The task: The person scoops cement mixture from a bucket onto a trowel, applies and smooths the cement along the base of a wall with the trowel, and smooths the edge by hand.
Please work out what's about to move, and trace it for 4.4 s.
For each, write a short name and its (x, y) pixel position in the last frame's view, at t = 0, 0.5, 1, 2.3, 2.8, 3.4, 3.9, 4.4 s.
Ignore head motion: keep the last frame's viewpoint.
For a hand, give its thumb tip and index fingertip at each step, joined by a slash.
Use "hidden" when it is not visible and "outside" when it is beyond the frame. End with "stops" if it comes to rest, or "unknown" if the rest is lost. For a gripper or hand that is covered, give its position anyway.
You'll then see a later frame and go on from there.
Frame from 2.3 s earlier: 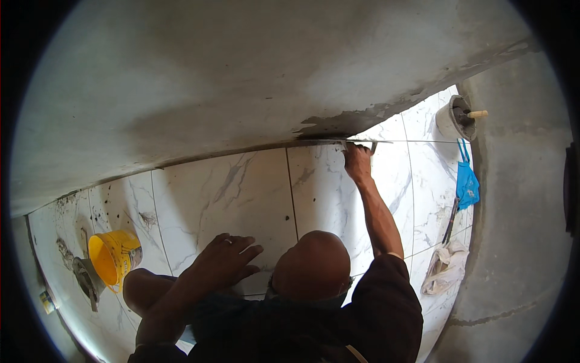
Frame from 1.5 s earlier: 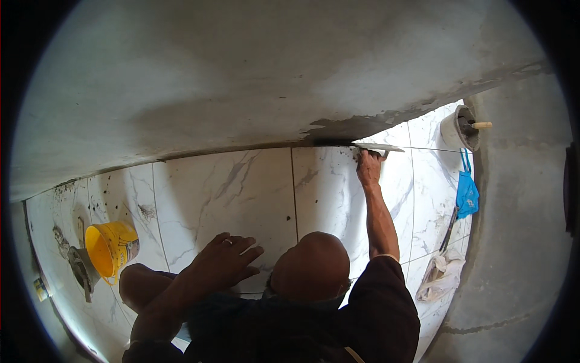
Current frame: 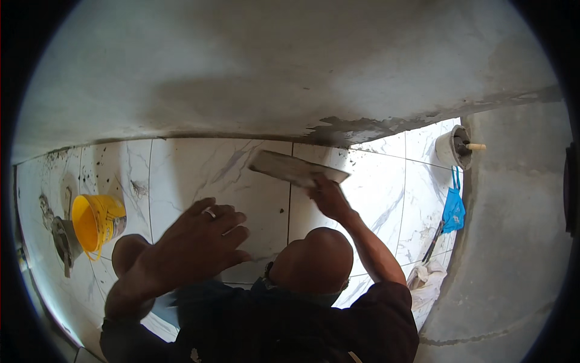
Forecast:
large tapered plastering trowel: (299, 170) (123, 165) (93, 226) (41, 254) (66, 209) (80, 206) (67, 266) (79, 307)
small wooden-handled cement scoop: (66, 260) (66, 260) (66, 260) (66, 260) (66, 260) (66, 260) (66, 260) (63, 244)
left hand: (240, 259)/(245, 234) (117, 195)/(135, 183) (102, 230)/(112, 226) (53, 253)/(43, 244) (76, 215)/(71, 201) (78, 208)/(82, 194) (66, 273)/(65, 265) (79, 316)/(77, 307)
right hand: (307, 188)/(311, 174) (136, 196)/(140, 182) (117, 239)/(105, 231) (158, 196)/(158, 191) (143, 218)/(145, 207) (89, 229)/(90, 219) (60, 208)/(62, 205) (68, 266)/(67, 269)

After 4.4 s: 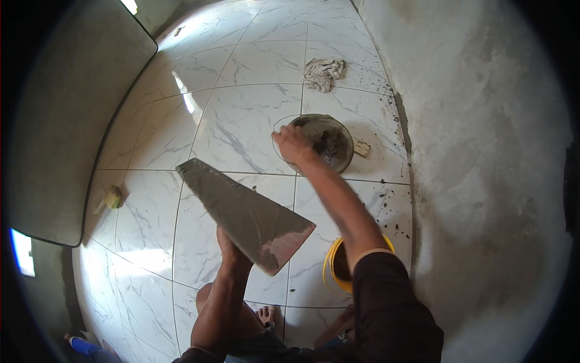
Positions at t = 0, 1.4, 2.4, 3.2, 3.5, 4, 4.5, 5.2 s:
large tapered plastering trowel: (246, 216) (288, 189) (308, 179) (316, 186) (313, 186) (321, 192) (381, 248) (372, 309)
small wooden-handled cement scoop: (310, 143) (337, 155) (360, 161) (337, 168) (345, 162) (347, 158) (335, 162) (335, 162)
left hand: (231, 209)/(242, 202) (283, 185)/(286, 184) (289, 171)/(309, 170) (309, 180)/(322, 178) (309, 180)/(323, 177) (316, 187)/(329, 185) (380, 239)/(391, 245) (379, 300)/(386, 307)
right hand: (280, 142)/(275, 136) (354, 154)/(355, 157) (387, 168)/(382, 165) (358, 195)/(363, 178) (361, 187)/(365, 173) (353, 172)/(351, 158) (432, 341)/(438, 332) outside

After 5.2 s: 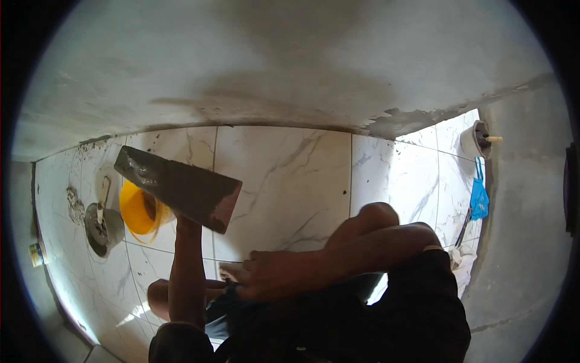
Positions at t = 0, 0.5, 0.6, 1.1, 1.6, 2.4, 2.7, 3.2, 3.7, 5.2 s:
large tapered plastering trowel: (181, 188) (275, 159) (282, 153) (318, 132) (347, 144) (370, 160) (377, 149) (379, 145) (385, 137) (396, 139)
left hand: (168, 182)/(182, 170) (265, 151)/(273, 142) (283, 144)/(288, 137) (322, 136)/(331, 127) (351, 146)/(359, 137) (281, 192)/(264, 164) unknown
right hand: (255, 293)/(252, 284) (299, 280)/(295, 271) (309, 258)/(306, 247) (339, 186)/(334, 160) (354, 161)/(354, 142) (385, 162)/(377, 154) (389, 145)/(383, 144) (373, 146)/(373, 144) (382, 142)/(386, 133) (392, 146)/(395, 141)

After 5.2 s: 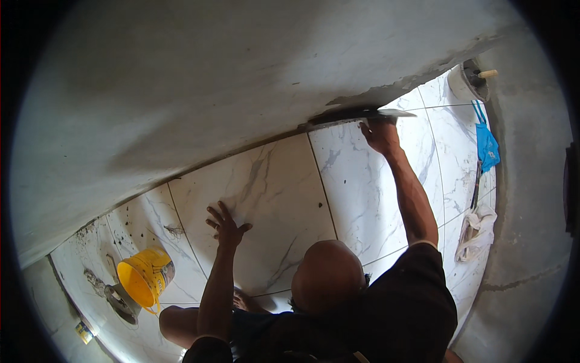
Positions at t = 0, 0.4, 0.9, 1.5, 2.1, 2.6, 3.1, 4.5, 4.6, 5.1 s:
large tapered plastering trowel: (364, 115) (341, 127) (338, 129) (333, 129) (316, 136) (307, 129) (304, 129) (328, 136) (325, 130) (330, 131)
right hand: (361, 126)/(364, 118) (338, 134)/(340, 118) (334, 135)/(337, 120) (329, 137)/(332, 121) (316, 144)/(320, 128) (306, 144)/(310, 127) (303, 143)/(306, 127) (325, 147)/(326, 131) (325, 145)/(327, 131) (329, 140)/(332, 126)

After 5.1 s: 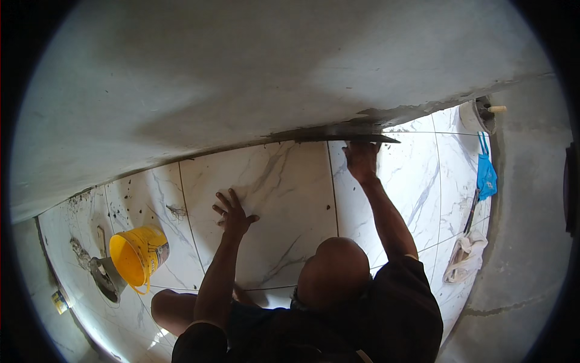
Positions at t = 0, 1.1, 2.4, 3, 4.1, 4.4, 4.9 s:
large tapered plastering trowel: (349, 138) (364, 128) (389, 129) (389, 129) (384, 135) (380, 130) (397, 134)
right hand: (346, 147)/(352, 134) (366, 138)/(371, 125) (388, 138)/(394, 129) (388, 137)/(394, 127) (380, 144)/(385, 135) (381, 138)/(386, 135) (393, 141)/(401, 133)

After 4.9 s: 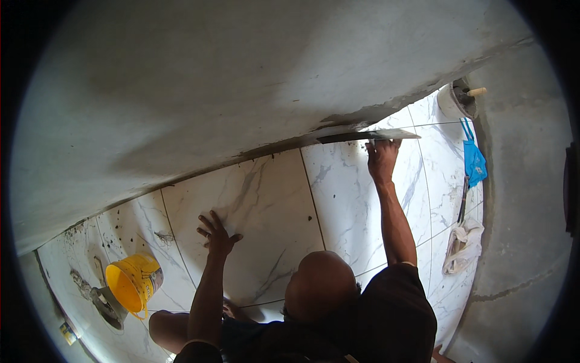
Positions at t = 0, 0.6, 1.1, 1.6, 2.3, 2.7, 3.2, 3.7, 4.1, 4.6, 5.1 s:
large tapered plastering trowel: (370, 135) (369, 133) (362, 130) (367, 131) (351, 137) (367, 125) (369, 137) (380, 124) (353, 129) (379, 136) (359, 139)
right hand: (367, 143)/(374, 133) (367, 142)/(373, 132) (360, 138)/(366, 133) (367, 142)/(371, 138) (349, 146)/(351, 137) (367, 136)/(372, 137) (368, 144)/(374, 136) (381, 134)/(387, 128) (353, 139)/(356, 144) (378, 146)/(385, 138) (357, 152)/(362, 147)

